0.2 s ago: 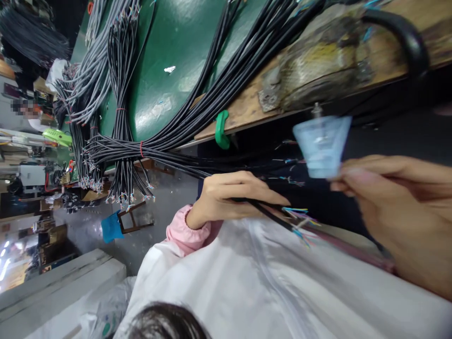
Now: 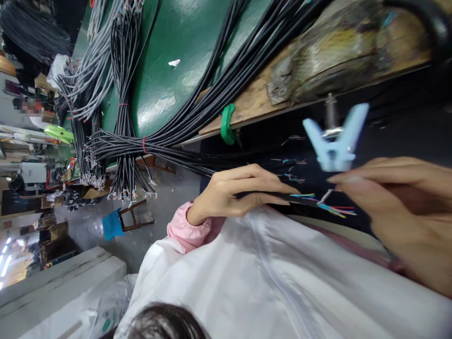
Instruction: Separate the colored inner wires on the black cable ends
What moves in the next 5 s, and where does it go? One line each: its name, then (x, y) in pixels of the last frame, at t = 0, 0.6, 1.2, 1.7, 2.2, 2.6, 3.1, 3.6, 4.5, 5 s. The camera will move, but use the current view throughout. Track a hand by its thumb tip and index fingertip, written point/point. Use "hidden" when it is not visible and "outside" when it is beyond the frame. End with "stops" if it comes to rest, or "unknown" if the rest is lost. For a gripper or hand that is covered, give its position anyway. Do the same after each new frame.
left hand: (281, 196)/(288, 196) (272, 192)/(290, 188) (271, 200)/(292, 196) (281, 196)/(273, 195) (288, 196)/(273, 195) (288, 196)/(274, 194) (282, 198)/(294, 188) (273, 205)/(293, 204) (348, 190)/(302, 185) (347, 186)/(303, 187)
right hand: (328, 178)/(327, 186) (303, 191)/(305, 196) (309, 196)/(306, 199) (301, 188)/(289, 198) (293, 188)/(289, 201) (293, 182)/(289, 188) (284, 188)/(278, 189) (293, 192)/(287, 197) (344, 110)/(300, 147) unknown

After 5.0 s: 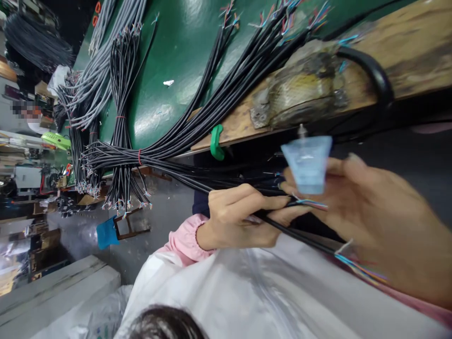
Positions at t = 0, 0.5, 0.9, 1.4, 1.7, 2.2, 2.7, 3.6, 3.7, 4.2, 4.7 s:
left hand: (320, 208)/(286, 206) (304, 228)/(299, 217) (286, 224)/(290, 216) (286, 225)/(287, 230) (274, 218)/(307, 215) (260, 223)/(295, 242) (327, 239)/(287, 225) (326, 205)/(294, 210) (328, 218)/(293, 214) (193, 184)/(191, 188) (238, 195)/(241, 171)

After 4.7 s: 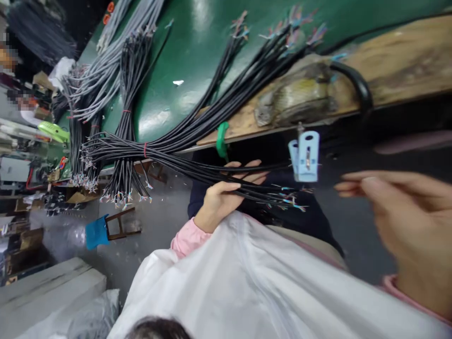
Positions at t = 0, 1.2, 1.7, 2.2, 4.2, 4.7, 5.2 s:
black cable bundle with red tie: (145, 151) (156, 146) (155, 147) (156, 148) (155, 150) (152, 148) (160, 151)
left hand: (241, 188)/(244, 166) (236, 205)/(241, 159) (236, 212)/(261, 166) (233, 215)/(255, 177) (270, 219)/(277, 196) (266, 219)/(283, 216) (299, 252)/(296, 223)
right hand: (336, 181)/(330, 178) (335, 233)/(303, 219) unknown

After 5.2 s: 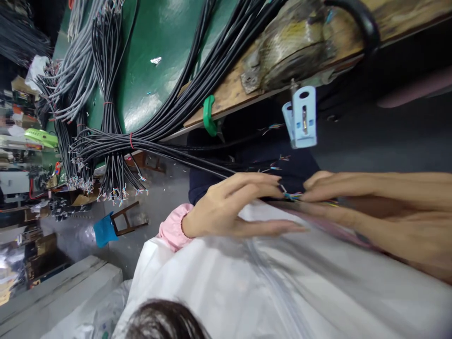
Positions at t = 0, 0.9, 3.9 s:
left hand: (297, 227)/(292, 195) (300, 198)/(280, 187) (361, 141)/(281, 171)

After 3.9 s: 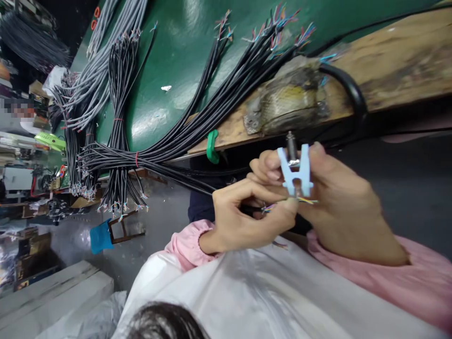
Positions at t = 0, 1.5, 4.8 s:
black cable bundle with red tie: (136, 159) (152, 164) (126, 140)
black cable bundle with red tie: (72, 137) (72, 137) (79, 149)
left hand: (347, 211)/(278, 214) (211, 192)/(196, 187) (97, 164)/(90, 157)
right hand: (311, 146)/(274, 175) (192, 229)/(185, 236) (135, 153)/(127, 147)

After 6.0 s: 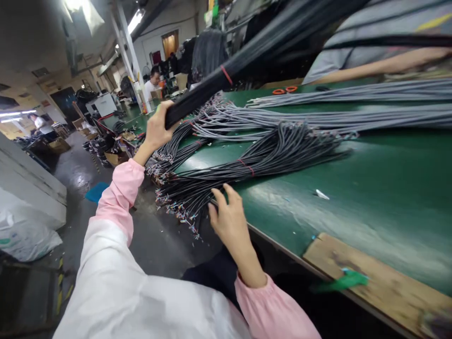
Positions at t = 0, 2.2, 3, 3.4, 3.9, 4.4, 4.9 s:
black cable bundle with red tie: (226, 75) (278, 209) (299, 215) (301, 214) (314, 218) (289, 209) (311, 216)
left hand: (179, 122)/(176, 106) outside outside outside outside outside outside
right hand: (212, 203)/(209, 189) (308, 336)/(311, 330) outside outside outside outside outside

